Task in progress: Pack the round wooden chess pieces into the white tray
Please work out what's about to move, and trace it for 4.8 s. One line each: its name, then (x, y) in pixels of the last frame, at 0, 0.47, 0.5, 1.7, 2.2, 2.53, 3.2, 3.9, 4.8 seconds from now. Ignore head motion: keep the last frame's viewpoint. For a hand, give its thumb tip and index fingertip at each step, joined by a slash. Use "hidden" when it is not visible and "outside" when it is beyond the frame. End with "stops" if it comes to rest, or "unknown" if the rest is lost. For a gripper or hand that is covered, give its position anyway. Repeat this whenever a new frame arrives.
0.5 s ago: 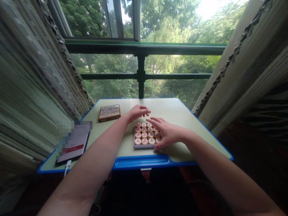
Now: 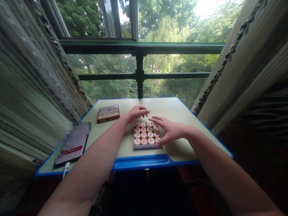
left hand: (150, 112)/(149, 114) (150, 114)/(149, 115) (150, 115)/(149, 115) (150, 118)/(151, 118) (150, 118)/(151, 118) (150, 119)/(151, 118) (152, 120)/(152, 118) (152, 119)/(153, 118) (152, 122)/(154, 123)
right hand: (158, 145)/(148, 119) (156, 125)/(154, 125) (157, 126)/(155, 126) (158, 134)/(154, 132) (157, 129)/(154, 128) (157, 131)/(155, 130) (157, 130)/(156, 129) (157, 133)/(156, 132) (157, 124)/(156, 124)

